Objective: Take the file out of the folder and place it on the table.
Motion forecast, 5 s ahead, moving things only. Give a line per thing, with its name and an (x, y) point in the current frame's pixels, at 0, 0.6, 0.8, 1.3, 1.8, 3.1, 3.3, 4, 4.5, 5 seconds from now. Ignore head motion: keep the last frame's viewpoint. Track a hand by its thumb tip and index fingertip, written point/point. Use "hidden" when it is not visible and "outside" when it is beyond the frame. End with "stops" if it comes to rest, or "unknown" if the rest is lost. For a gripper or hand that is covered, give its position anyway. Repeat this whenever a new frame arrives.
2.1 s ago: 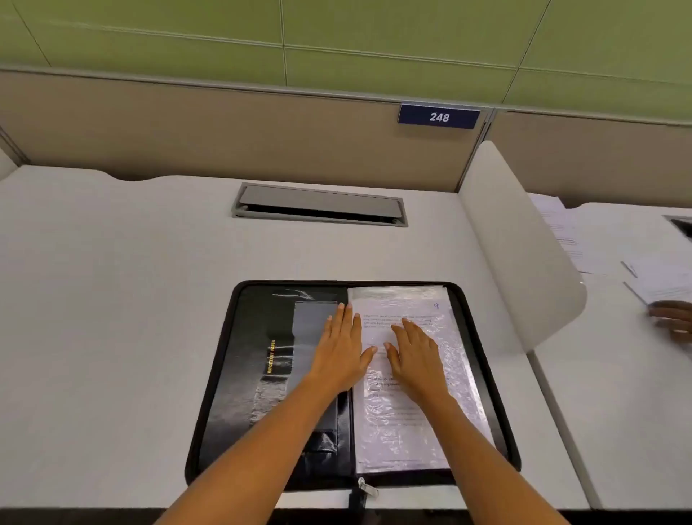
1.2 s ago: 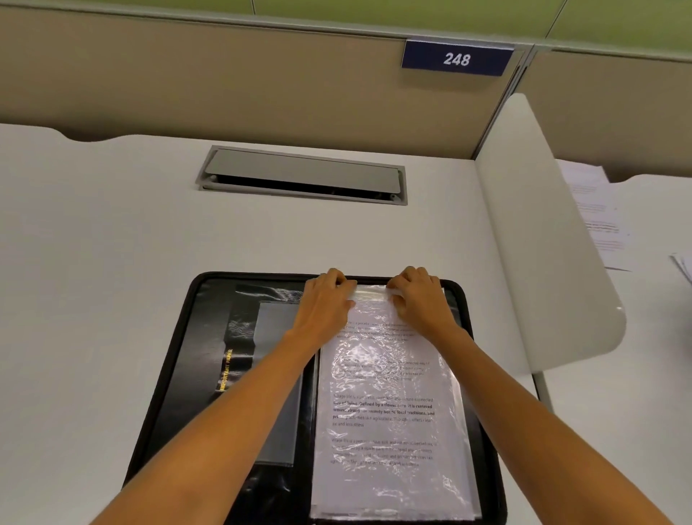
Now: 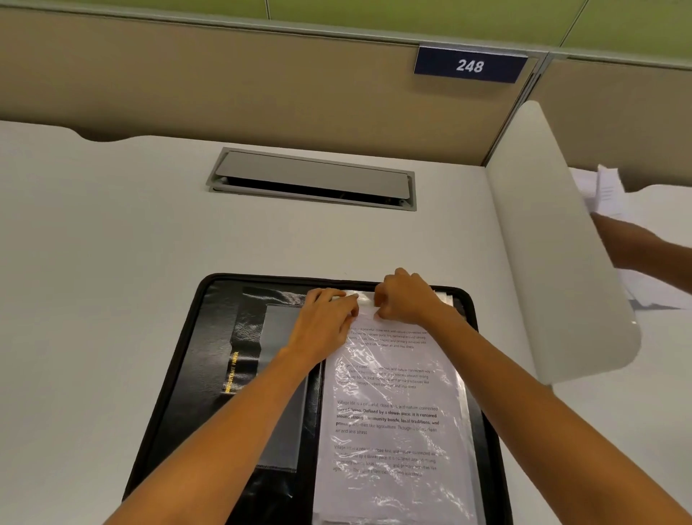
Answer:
printed sheet numbered 9: (396, 407) (393, 390) (391, 364) (390, 338) (390, 311) (383, 174) (336, 198) (116, 330) (75, 367) (66, 374)
left hand: (351, 315)/(353, 310) (349, 317)/(353, 314) (355, 315)/(354, 310) (349, 266)/(343, 263) (349, 250)/(340, 251) (322, 181)/(320, 176) (279, 195)/(277, 190) (73, 310)/(76, 309) (23, 343)/(27, 341) (19, 347)/outside
right hand: (375, 310)/(376, 302) (380, 296)/(384, 292) (385, 275)/(390, 273) (402, 255)/(416, 247) (430, 265)/(435, 268) (435, 160)/(432, 154) (394, 181)/(393, 179) (204, 297)/(206, 295) (160, 334)/(164, 335) (148, 335)/(163, 333)

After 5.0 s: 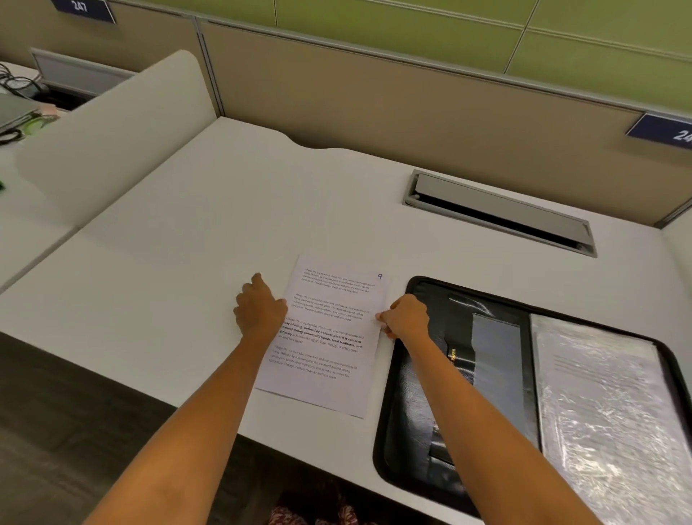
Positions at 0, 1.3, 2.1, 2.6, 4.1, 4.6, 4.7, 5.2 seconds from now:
clear plastic sleeve: (613, 416) (613, 416) (634, 447) (489, 402) (468, 393) stops
left hand: (283, 301)/(258, 282) (594, 400)/(571, 342) (603, 343)/(583, 356) (487, 321)/(485, 323) (463, 303)/(448, 286) (533, 325)/(524, 306) (555, 338)/(552, 318) (594, 345)/(594, 340)
right hand: (377, 316)/(390, 317) (613, 393)/(645, 347) (599, 369)/(587, 362) (584, 354)/(573, 344) (568, 357)/(562, 334) (603, 369)/(620, 338) (622, 366)/(622, 344) (621, 366)/(630, 367)

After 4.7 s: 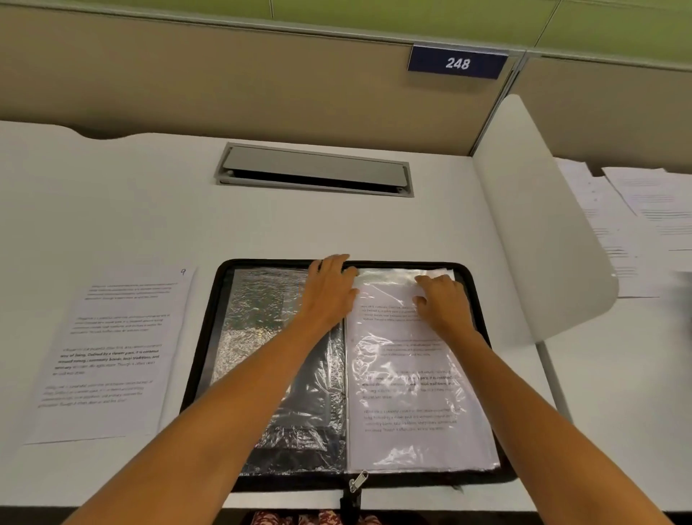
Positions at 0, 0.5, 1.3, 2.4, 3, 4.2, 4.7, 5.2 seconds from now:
printed sheet numbered 7: (415, 372) (415, 372) (399, 381) (392, 311) (380, 274) (388, 167) (356, 172) (196, 268)
clear plastic sleeve: (415, 366) (414, 369) (400, 375) (409, 358) stops
left hand: (354, 289)/(353, 270) (389, 286)/(391, 281) (382, 299)/(384, 298) (374, 243)/(358, 240) (357, 200)/(350, 198) (350, 159)/(345, 155) (313, 155)/(308, 153) (141, 238)/(133, 251)
right hand: (420, 297)/(422, 276) (411, 300)/(420, 297) (409, 289)/(408, 291) (404, 229)/(404, 227) (395, 237)/(412, 242) (429, 162)/(424, 158) (408, 161)/(405, 159) (253, 246)/(255, 248)

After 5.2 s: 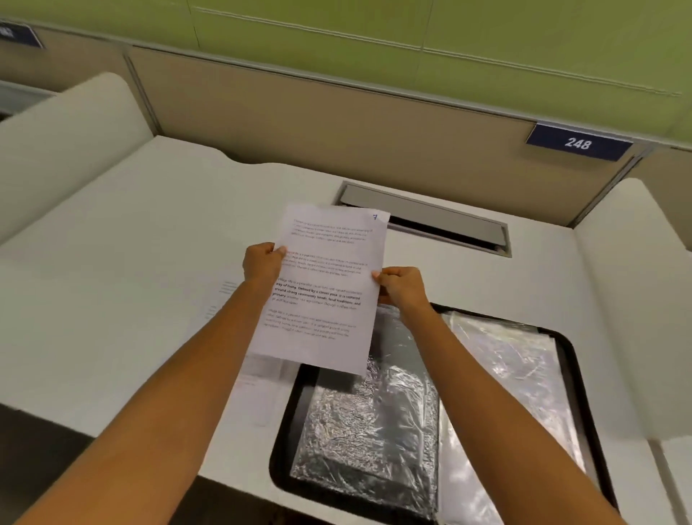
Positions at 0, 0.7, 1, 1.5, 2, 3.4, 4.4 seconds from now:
printed sheet numbered 7: (322, 286) (239, 340) (237, 344) (238, 345) (230, 341) stops
clear plastic sleeve: (510, 412) (510, 412) (510, 412) (510, 412) (510, 412) (510, 412) (408, 405)
left hand: (283, 251)/(278, 261) (206, 298)/(203, 296) (205, 307)/(199, 300) (216, 301)/(207, 285) (295, 312)/(294, 289) (484, 372)/(472, 332) (411, 327)/(410, 319)
right hand: (373, 276)/(372, 279) (285, 326)/(291, 332) (284, 327)/(293, 333) (287, 322)/(293, 330) (349, 320)/(350, 312) (529, 357)/(533, 342) (514, 318)/(495, 312)

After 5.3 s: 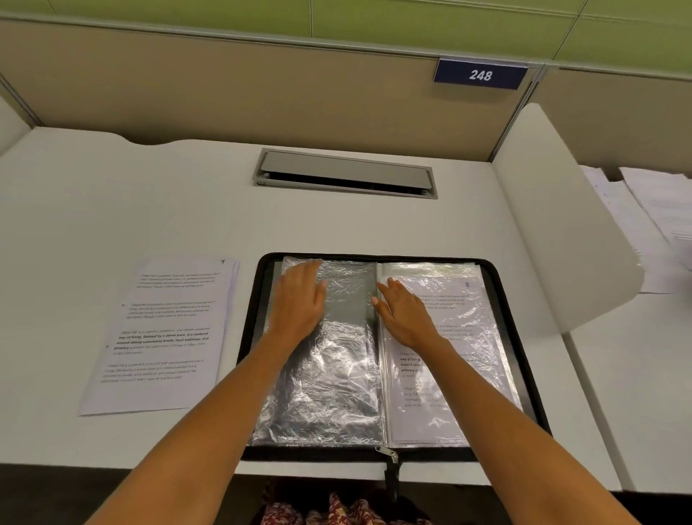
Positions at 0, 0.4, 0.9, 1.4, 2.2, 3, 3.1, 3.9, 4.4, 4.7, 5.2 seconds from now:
printed sheet numbered 2: (446, 359) (446, 359) (446, 359) (446, 359) (446, 359) (447, 357) (445, 355) (437, 322) (434, 298) (439, 266) (431, 261)
left hand: (318, 280)/(313, 261) (390, 319)/(381, 286) (418, 311)/(405, 278) (419, 286)/(413, 265) (436, 263)/(435, 254) (434, 290)/(434, 285) (434, 291)/(434, 285) (436, 273)/(438, 270) (435, 275)/(437, 262) (410, 233)/(380, 217) (389, 229)/(385, 230)
right hand: (375, 299)/(380, 282) (403, 298)/(411, 279) (466, 284)/(469, 266) (472, 259)/(464, 261) (455, 264)/(463, 274) (442, 282)/(449, 273) (446, 281)/(450, 274) (442, 259)/(451, 250) (454, 238)/(457, 237) (457, 202)/(453, 201) (457, 234)/(455, 230)

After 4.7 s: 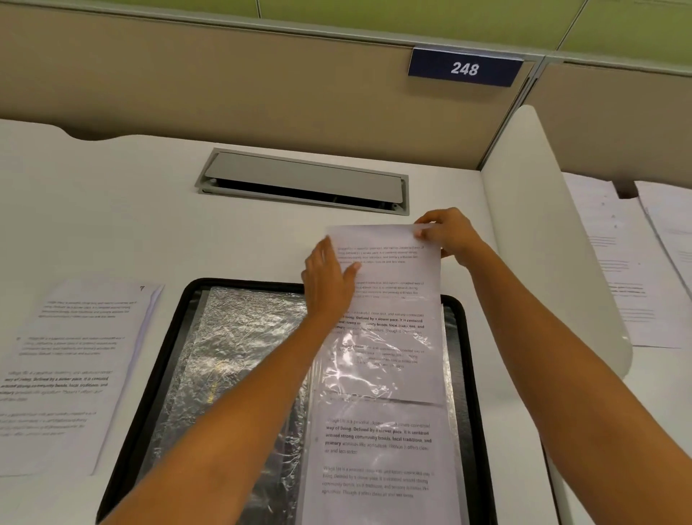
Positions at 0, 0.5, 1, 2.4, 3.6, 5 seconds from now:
printed sheet numbered 2: (383, 312) (378, 302) (384, 235) (105, 340) (35, 385) (33, 384)
left hand: (358, 264)/(327, 242) (337, 256)/(335, 256) (338, 229)/(337, 224) (52, 317)/(59, 317) (4, 356)/outside (238, 325)/(233, 296)
right hand: (417, 230)/(414, 227) (415, 268)/(417, 261) (429, 209)/(427, 199) (190, 320)/(188, 318) (116, 371)/(123, 367) (283, 335)/(282, 325)

